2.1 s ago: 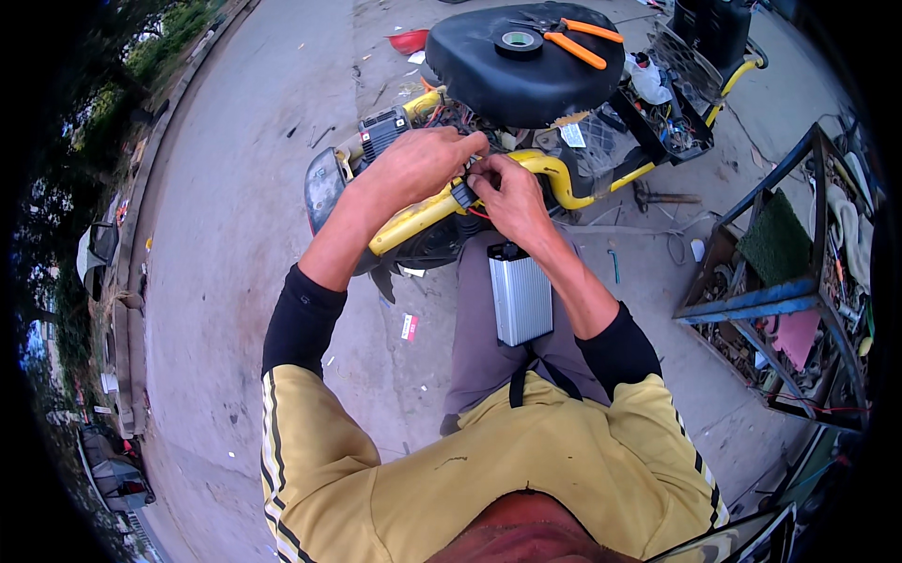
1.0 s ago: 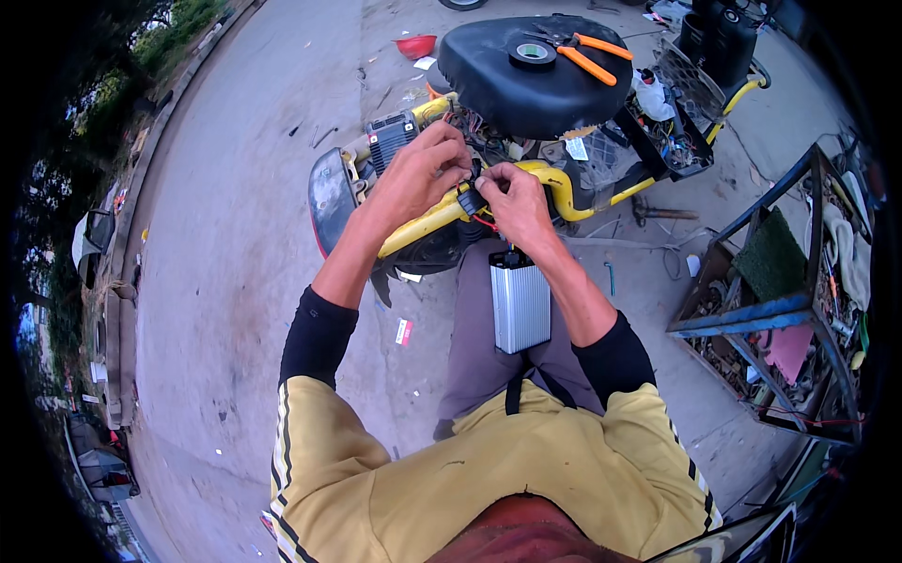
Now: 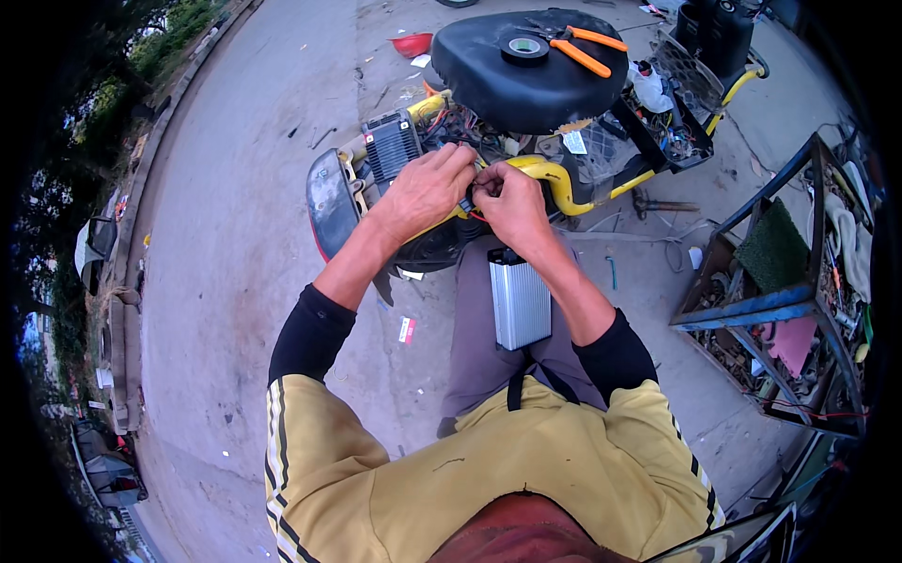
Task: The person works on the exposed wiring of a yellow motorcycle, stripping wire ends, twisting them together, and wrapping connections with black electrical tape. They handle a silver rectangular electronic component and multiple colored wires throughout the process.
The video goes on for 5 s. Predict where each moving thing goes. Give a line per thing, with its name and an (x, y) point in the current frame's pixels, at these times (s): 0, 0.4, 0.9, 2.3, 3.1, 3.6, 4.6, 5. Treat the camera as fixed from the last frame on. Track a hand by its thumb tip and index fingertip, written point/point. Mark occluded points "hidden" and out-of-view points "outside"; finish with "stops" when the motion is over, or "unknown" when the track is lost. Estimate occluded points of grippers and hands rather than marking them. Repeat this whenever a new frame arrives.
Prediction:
left hand: (462, 185)/(467, 172) (456, 186)/(458, 176) (456, 193)/(459, 179) (458, 183)/(459, 168) (457, 175)/(456, 170) (457, 165)/(457, 160) (459, 174)/(459, 160) (456, 182)/(460, 171)

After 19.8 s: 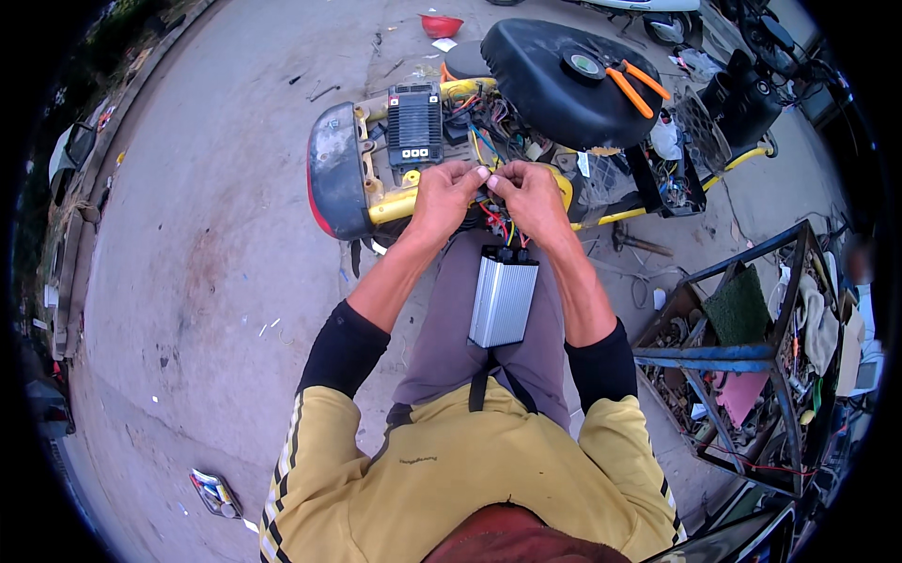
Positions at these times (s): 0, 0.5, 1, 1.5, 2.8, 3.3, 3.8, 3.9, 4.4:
black electrical tape roll: (584, 66) (584, 66) (576, 65) (525, 133) (476, 255) (476, 254) (472, 260) (471, 260) (483, 244)
left hand: (484, 166)/(485, 175) (483, 170)/(486, 177) (470, 177)/(471, 173) (445, 194)/(439, 172) (466, 282)/(462, 270) (453, 272)/(450, 265) (453, 279)/(444, 278) (454, 284)/(444, 279) (462, 270)/(455, 268)
right hand: (491, 179)/(493, 180) (491, 178)/(491, 181) (586, 109)/(578, 82) (537, 154)/(536, 139) (474, 283)/(485, 261) (470, 286)/(480, 260) (475, 290)/(476, 265) (473, 291)/(477, 265) (482, 279)/(488, 249)

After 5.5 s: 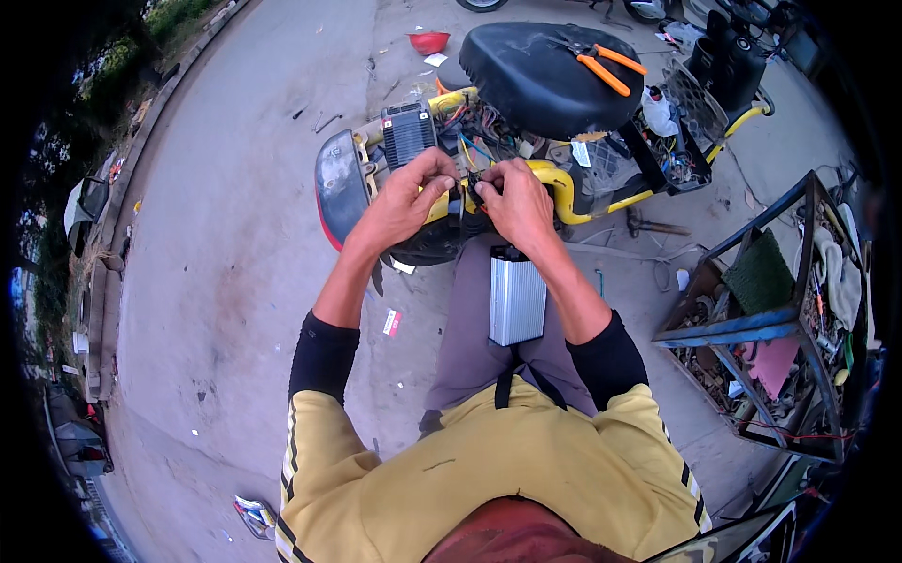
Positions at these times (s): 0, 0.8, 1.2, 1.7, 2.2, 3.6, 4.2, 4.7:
black electrical tape roll: (457, 214) (467, 206) (474, 205) (464, 210) (461, 205) (463, 211) (472, 212) (474, 205)
left hand: (450, 182)/(449, 178) (466, 176)/(467, 172) (469, 167)/(475, 161) (447, 171)/(445, 169) (454, 166)/(455, 163) (470, 178)/(478, 174) (470, 186)/(477, 163) (478, 196)/(470, 177)
right hand: (480, 186)/(489, 182) (486, 182)/(490, 178) (486, 185)/(491, 180) (483, 182)/(487, 179) (482, 180)/(488, 180) (478, 190)/(481, 189) (486, 180)/(488, 184) (495, 173)/(495, 180)

